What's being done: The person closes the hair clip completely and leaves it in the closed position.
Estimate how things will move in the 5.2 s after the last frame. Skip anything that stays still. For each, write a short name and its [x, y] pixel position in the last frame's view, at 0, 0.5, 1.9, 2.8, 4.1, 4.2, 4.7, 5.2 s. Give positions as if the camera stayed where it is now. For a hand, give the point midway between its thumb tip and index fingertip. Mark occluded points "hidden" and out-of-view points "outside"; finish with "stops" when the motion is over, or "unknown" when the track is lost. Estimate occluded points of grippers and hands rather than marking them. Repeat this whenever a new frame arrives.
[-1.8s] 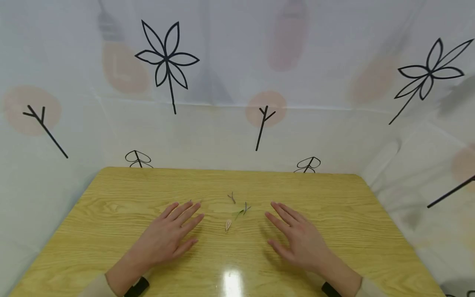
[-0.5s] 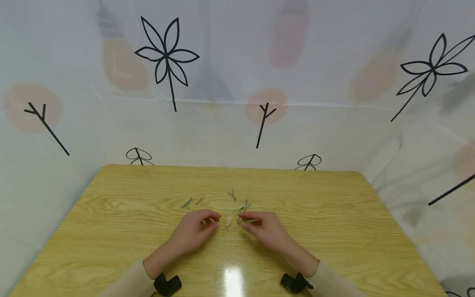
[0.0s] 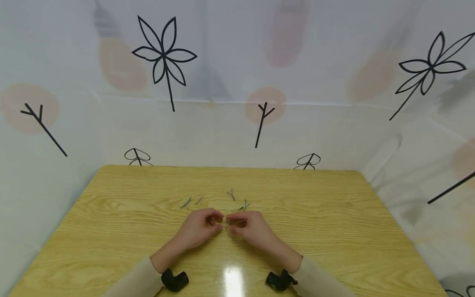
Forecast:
right hand: [233, 224] [231, 226] [240, 215] [239, 218] [239, 220] [239, 220] [239, 224] [241, 226]

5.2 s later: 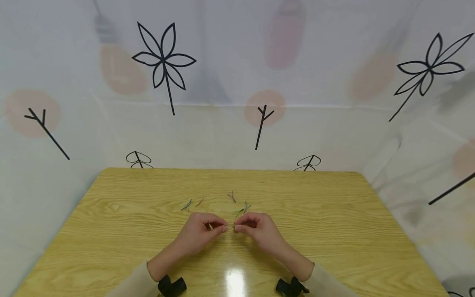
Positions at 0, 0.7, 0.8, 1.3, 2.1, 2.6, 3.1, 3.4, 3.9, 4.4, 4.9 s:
pale pink snap hair clip: [232, 227] [231, 228] [231, 229] [231, 230] [231, 229] [231, 231] [231, 234] [231, 236] stops
left hand: [235, 229] [233, 230] [234, 230] [235, 231] [235, 231] [233, 233] stops
right hand: [241, 228] [241, 231] [241, 231] [242, 232] [241, 232] [241, 235] [241, 237] [241, 238] [240, 240] [240, 238] [242, 236]

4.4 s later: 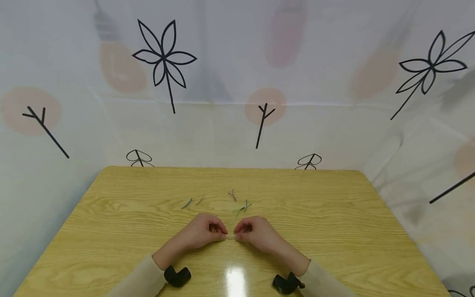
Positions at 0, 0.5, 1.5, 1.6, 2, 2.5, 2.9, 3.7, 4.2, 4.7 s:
left hand: [233, 237] [233, 234] [238, 213] [239, 212] [242, 212] [243, 214] [243, 215] [243, 208] stops
right hand: [241, 237] [243, 235] [250, 209] [250, 208] [247, 208] [248, 210] [248, 213] [246, 211] [244, 203] [242, 203]

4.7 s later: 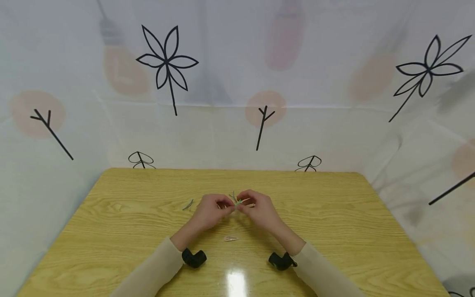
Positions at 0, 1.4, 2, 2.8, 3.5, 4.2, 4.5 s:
green snap hair clip: [238, 204] [236, 205] [237, 206] [238, 209] [236, 209] [234, 214] [233, 218]
left hand: [241, 209] [239, 208] [238, 208] [240, 209] [240, 209] [238, 214] [237, 218]
right hand: [243, 204] [246, 206] [247, 209] [247, 210] [247, 211] [244, 217] [243, 220]

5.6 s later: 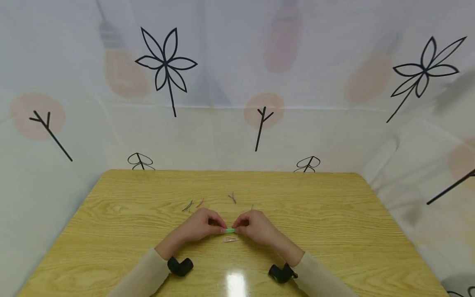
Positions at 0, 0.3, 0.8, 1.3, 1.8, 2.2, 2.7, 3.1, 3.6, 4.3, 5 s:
left hand: [233, 232] [233, 233] [232, 233] [233, 231] [234, 222] [240, 213] [251, 212] [253, 214] [252, 214] [250, 207] [250, 210]
right hand: [240, 231] [241, 232] [241, 233] [241, 232] [245, 220] [258, 205] [260, 205] [256, 210] [257, 212] [255, 211] [256, 208]

